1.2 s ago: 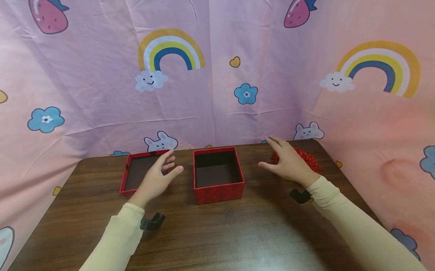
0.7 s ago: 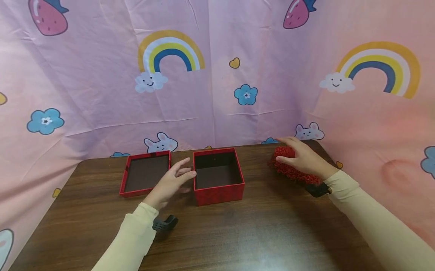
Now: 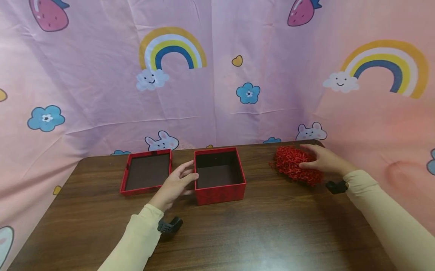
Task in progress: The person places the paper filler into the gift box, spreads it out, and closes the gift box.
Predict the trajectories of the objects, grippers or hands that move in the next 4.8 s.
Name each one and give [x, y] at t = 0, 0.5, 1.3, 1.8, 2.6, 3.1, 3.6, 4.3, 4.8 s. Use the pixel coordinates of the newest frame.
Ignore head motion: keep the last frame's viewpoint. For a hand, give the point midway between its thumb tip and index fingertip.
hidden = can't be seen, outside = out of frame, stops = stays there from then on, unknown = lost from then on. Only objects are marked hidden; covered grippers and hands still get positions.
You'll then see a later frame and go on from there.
clump of red shredded paper: [294, 162] [292, 162] [287, 161] [286, 159] [292, 149] [296, 141] [301, 132] [297, 113] [285, 116]
right hand: [291, 156] [290, 163] [290, 159] [288, 153] [291, 141] [292, 131] [292, 120] [286, 101] [273, 98]

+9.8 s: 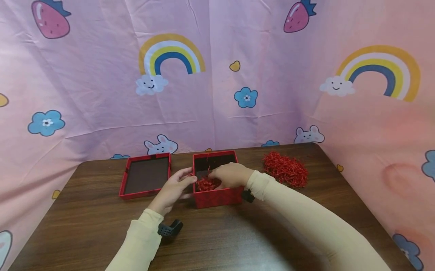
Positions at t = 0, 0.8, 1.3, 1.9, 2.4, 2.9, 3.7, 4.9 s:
clump of red shredded paper: [207, 184] [207, 185] [218, 181] stops
clump of red shredded paper: [285, 169] [285, 169] [285, 169] [285, 169] [285, 168] [284, 169] [289, 157] [282, 139]
right hand: [204, 187] [202, 188] [211, 173] [274, 155] [278, 169] [280, 170] [283, 152] [276, 133]

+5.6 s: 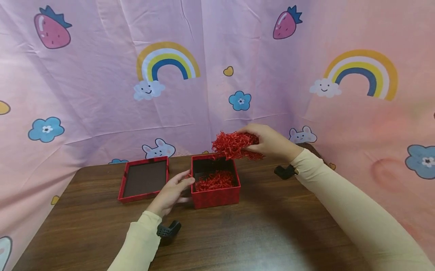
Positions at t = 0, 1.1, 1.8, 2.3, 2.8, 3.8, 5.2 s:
clump of red shredded paper: [236, 146] [207, 171] [206, 174] [210, 173] [203, 179] [210, 177] [204, 178]
right hand: [233, 142] [201, 168] [201, 173] [201, 166] [201, 179] [207, 172] [202, 183]

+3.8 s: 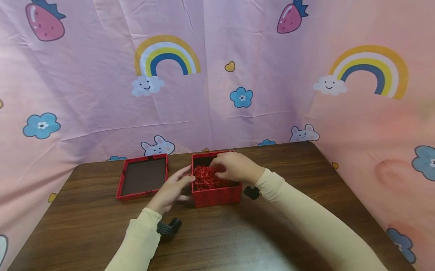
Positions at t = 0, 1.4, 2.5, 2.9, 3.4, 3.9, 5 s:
left hand: [187, 171] [186, 173] [187, 172] [186, 172] [186, 171] [174, 163] [147, 155]
right hand: [207, 171] [202, 182] [232, 153] [228, 162] stops

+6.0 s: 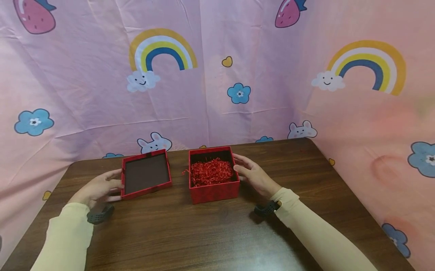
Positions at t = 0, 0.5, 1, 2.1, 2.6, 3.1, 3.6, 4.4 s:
red gift box lid: [146, 174] [148, 176] [162, 172] [176, 150] [194, 140] [205, 138] [207, 136] [210, 147]
left hand: [117, 178] [118, 178] [133, 172] [145, 148] [162, 141] [173, 138] [175, 139] [171, 145]
right hand: [226, 161] [226, 160] [226, 161] [227, 161] [227, 159] [227, 139] [226, 136] [228, 148]

